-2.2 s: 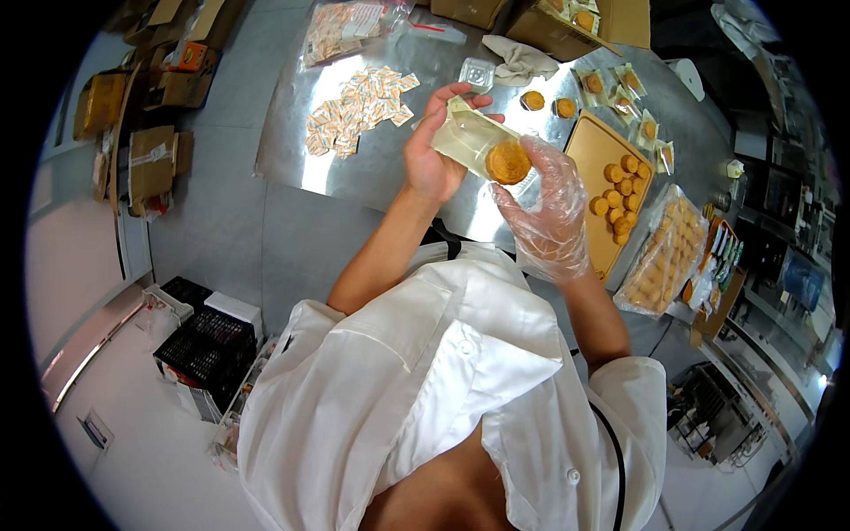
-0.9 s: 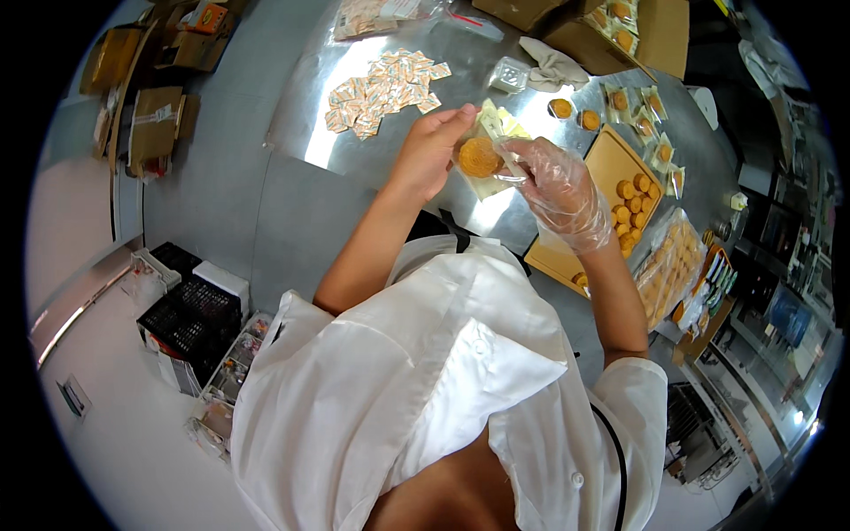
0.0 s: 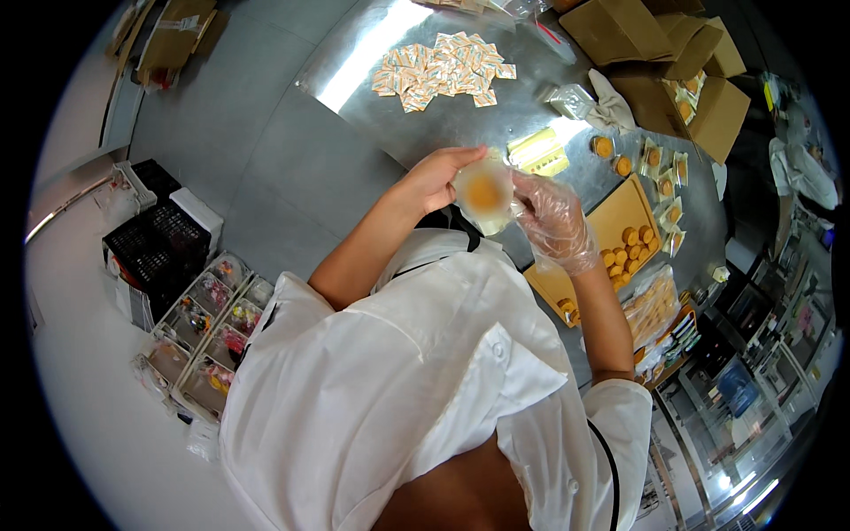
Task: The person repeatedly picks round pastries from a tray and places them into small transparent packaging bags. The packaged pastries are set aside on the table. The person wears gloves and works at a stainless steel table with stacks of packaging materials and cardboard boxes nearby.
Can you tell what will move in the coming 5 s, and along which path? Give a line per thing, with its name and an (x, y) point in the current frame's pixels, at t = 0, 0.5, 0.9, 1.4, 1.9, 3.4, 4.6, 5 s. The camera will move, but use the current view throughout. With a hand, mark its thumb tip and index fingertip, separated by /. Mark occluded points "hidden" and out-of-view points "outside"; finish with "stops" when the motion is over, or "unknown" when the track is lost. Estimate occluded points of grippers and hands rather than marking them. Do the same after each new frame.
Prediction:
round golden pastry in clear cup: (483, 192) (466, 151) (415, 150) (436, 134) (498, 151) (696, 225) stops
pale yellow transparent packaging bag: (485, 194) (451, 151) (408, 143) (432, 131) (538, 160) (695, 225) stops
pale yellow transparent packaging bag: hidden hidden hidden hidden hidden (541, 157) (535, 158) (564, 164)
left hand: (475, 137)/(496, 152) (431, 118)/(459, 125) (369, 125)/(404, 129) (386, 113)/(423, 115) (481, 110)/(520, 132) (530, 153)/(532, 138) (545, 162)/(540, 149) (563, 171)/(556, 161)
right hand: (516, 207)/(506, 167) (466, 167)/(481, 114) (479, 100)/(502, 89) (501, 129)/(506, 124) (536, 218)/(532, 199) (637, 245)/(640, 246) (565, 196)/(560, 199) (581, 200)/(576, 202)

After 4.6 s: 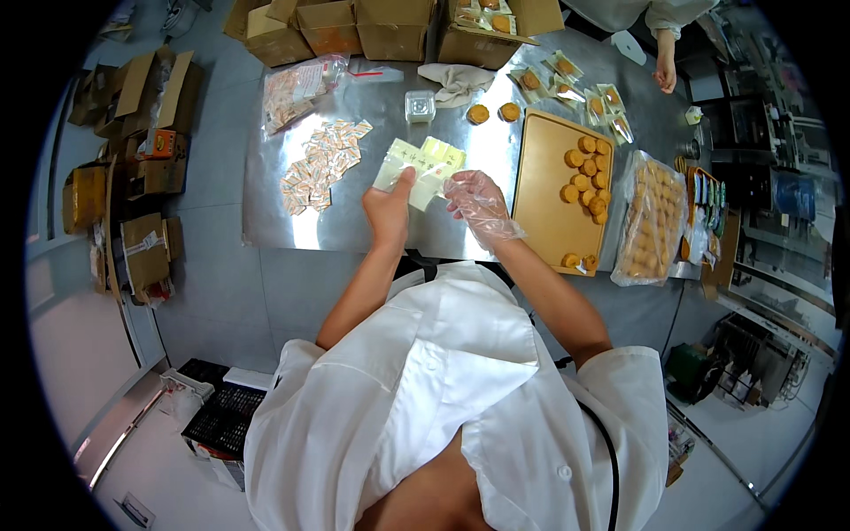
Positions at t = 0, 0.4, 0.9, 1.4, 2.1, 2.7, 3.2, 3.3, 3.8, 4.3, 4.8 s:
pale yellow transparent packaging bag: (410, 174) (424, 160) (430, 161) (426, 168) (426, 161) (363, 202) (362, 205) (370, 194) (394, 169) (370, 180) (350, 164)
round golden pastry in clear cup: (477, 114) (477, 114) (477, 114) (477, 114) (477, 114) (477, 114) (468, 122) (456, 151) (438, 190) (391, 191) (373, 193)
left hand: (415, 171)/(410, 164) (428, 166)/(423, 162) (449, 168)/(440, 165) (441, 174)/(419, 173) (403, 153)/(422, 140) (327, 197)/(332, 187) (322, 199)/(343, 176) (329, 187)/(352, 164) (345, 149)/(377, 119) (336, 166)/(347, 135) (325, 162)/(360, 124)
right hand: (448, 181)/(453, 185) (457, 174)/(459, 178) (475, 171)/(476, 164) (466, 177)/(465, 177) (448, 181)/(441, 180) (425, 175)/(423, 162) (462, 135)/(471, 111) (454, 167)/(455, 134) (440, 216)/(438, 168) (415, 216)/(411, 160) (396, 210)/(380, 153)

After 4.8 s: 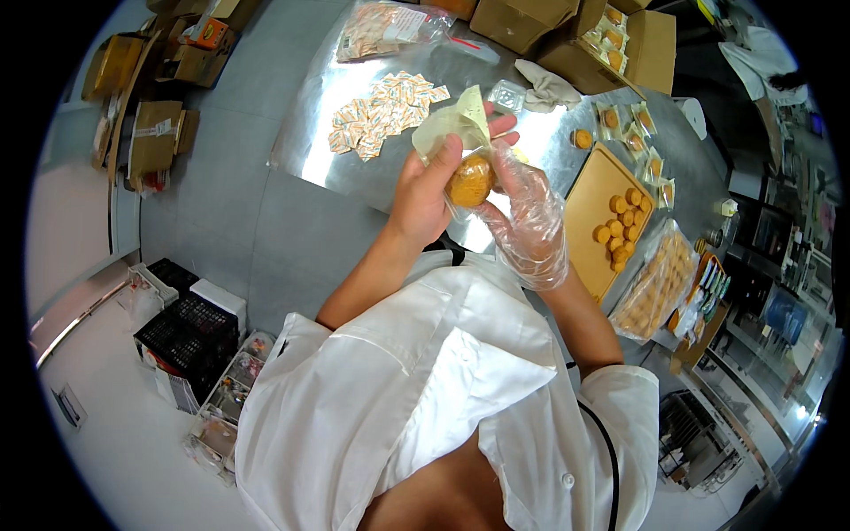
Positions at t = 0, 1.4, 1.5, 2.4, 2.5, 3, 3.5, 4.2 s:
pale yellow transparent packaging bag: (457, 139) (437, 195) (436, 192) (361, 204) (365, 199) (420, 158) (508, 168) (663, 147)
round golden pastry in clear cup: (470, 181) (434, 196) (430, 191) (349, 203) (354, 198) (415, 155) (505, 160) (663, 144)
left hand: (450, 132)/(483, 104) (409, 152)/(445, 149) (407, 149)/(442, 145) (313, 196)/(346, 178) (317, 190)/(351, 172) (369, 137)/(415, 126) (471, 132)/(506, 136) (467, 171)/(467, 174)
right hand: (477, 202)/(498, 146) (464, 213)/(474, 209) (457, 211)/(471, 206) (444, 101)/(453, 94) (442, 105)/(453, 99) (453, 190)/(430, 176) (515, 208)/(515, 189) (665, 153)/(662, 155)

